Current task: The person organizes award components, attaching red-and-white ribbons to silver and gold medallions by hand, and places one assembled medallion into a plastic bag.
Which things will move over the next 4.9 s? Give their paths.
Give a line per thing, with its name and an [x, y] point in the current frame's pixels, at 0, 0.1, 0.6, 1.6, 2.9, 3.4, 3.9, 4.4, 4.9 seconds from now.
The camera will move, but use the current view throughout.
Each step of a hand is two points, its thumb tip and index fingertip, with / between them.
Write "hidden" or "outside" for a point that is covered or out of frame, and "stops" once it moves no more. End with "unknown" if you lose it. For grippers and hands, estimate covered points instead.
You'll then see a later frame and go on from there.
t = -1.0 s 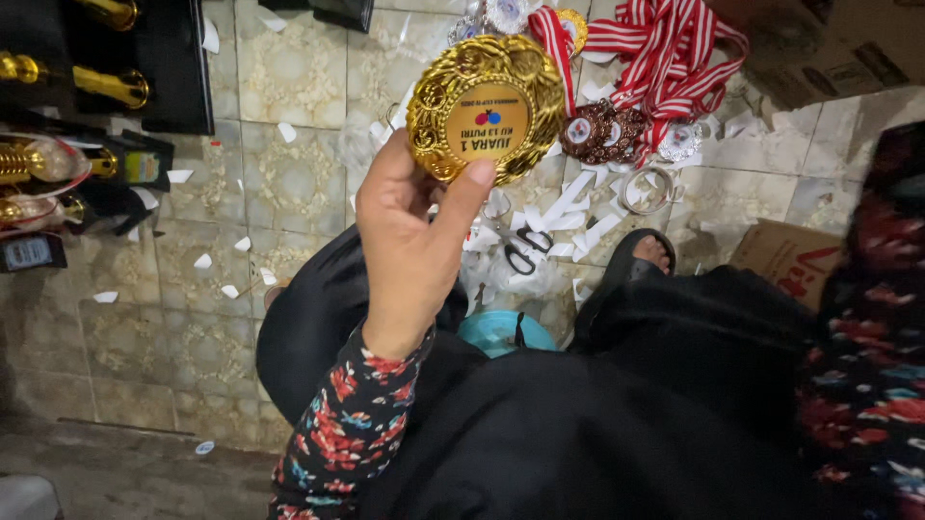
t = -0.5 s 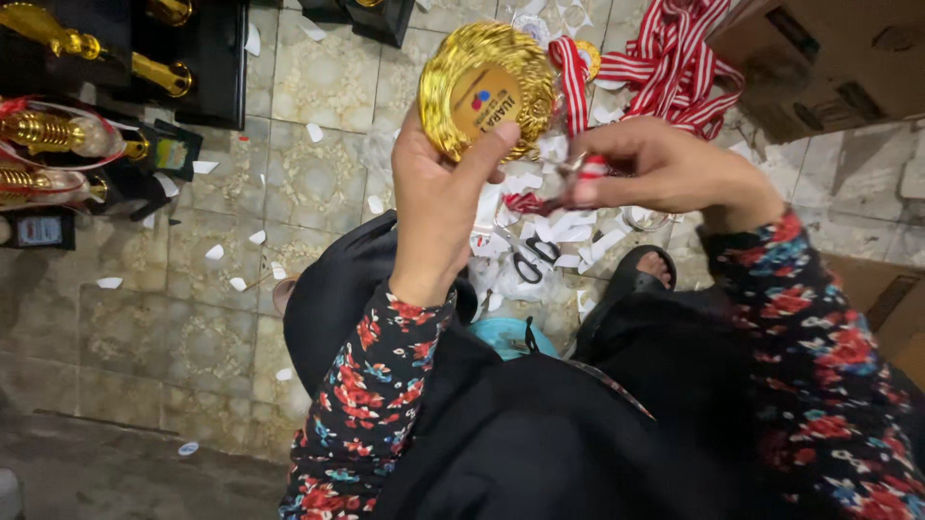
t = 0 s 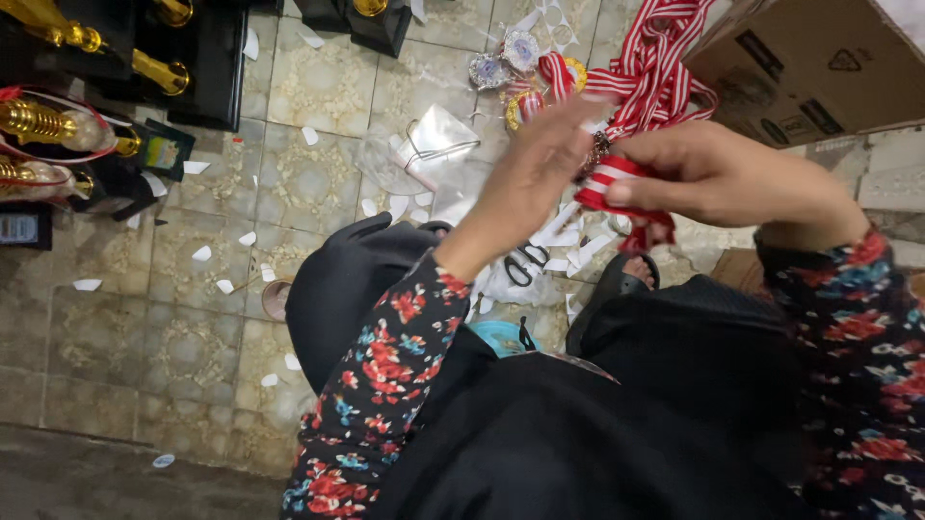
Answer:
gold medal with red-and-white striped ribbon: [614, 188] [613, 221] [618, 188] [551, 121] [656, 151] [600, 167] [593, 166] [584, 162] [621, 188]
left hand: [584, 142]/[599, 107] [611, 155]/[636, 157] [505, 143]/[495, 159] [282, 62]/[278, 80] [515, 167]/[517, 182] [592, 182]/[576, 198] [575, 167]/[595, 161] [585, 154]/[592, 135] [596, 212]/[602, 205]
right hand: [617, 200]/[617, 216] [615, 203]/[599, 206] [822, 258]/[812, 246] [876, 173]/[864, 190] [862, 112]/[879, 80] [666, 147]/[678, 135] [587, 193]/[594, 188] [629, 162]/[610, 163] [655, 139]/[625, 123]

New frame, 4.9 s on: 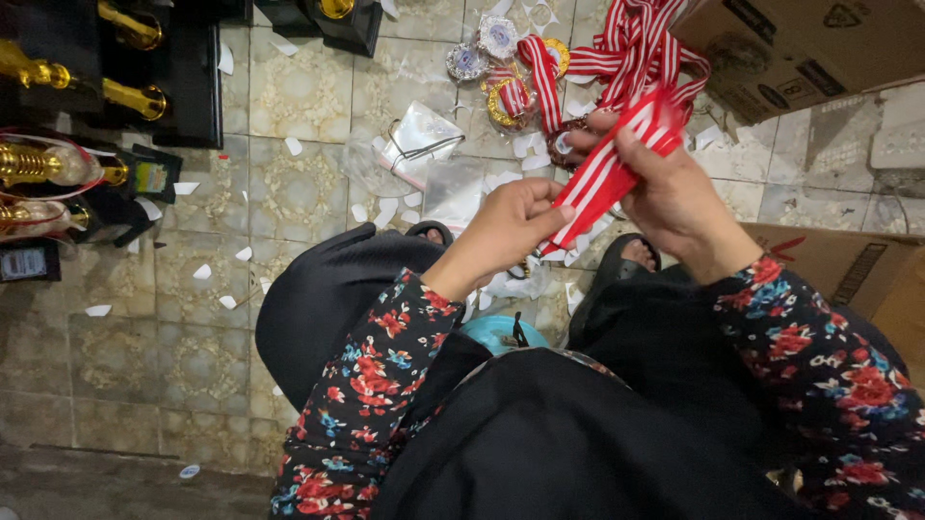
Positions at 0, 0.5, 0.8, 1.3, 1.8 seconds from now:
gold medal with red-and-white striped ribbon: [596, 185] [619, 162] [618, 156] [597, 177] [589, 153]
left hand: [572, 212]/[579, 203] [556, 213]/[565, 212] [534, 202]/[542, 201] [518, 210]/[526, 205] [547, 208]/[559, 199]
right hand: [625, 133]/[595, 117] [688, 93]/[675, 68] [731, 121]/[723, 92] [706, 163]/[718, 144] [667, 97]/[692, 83]

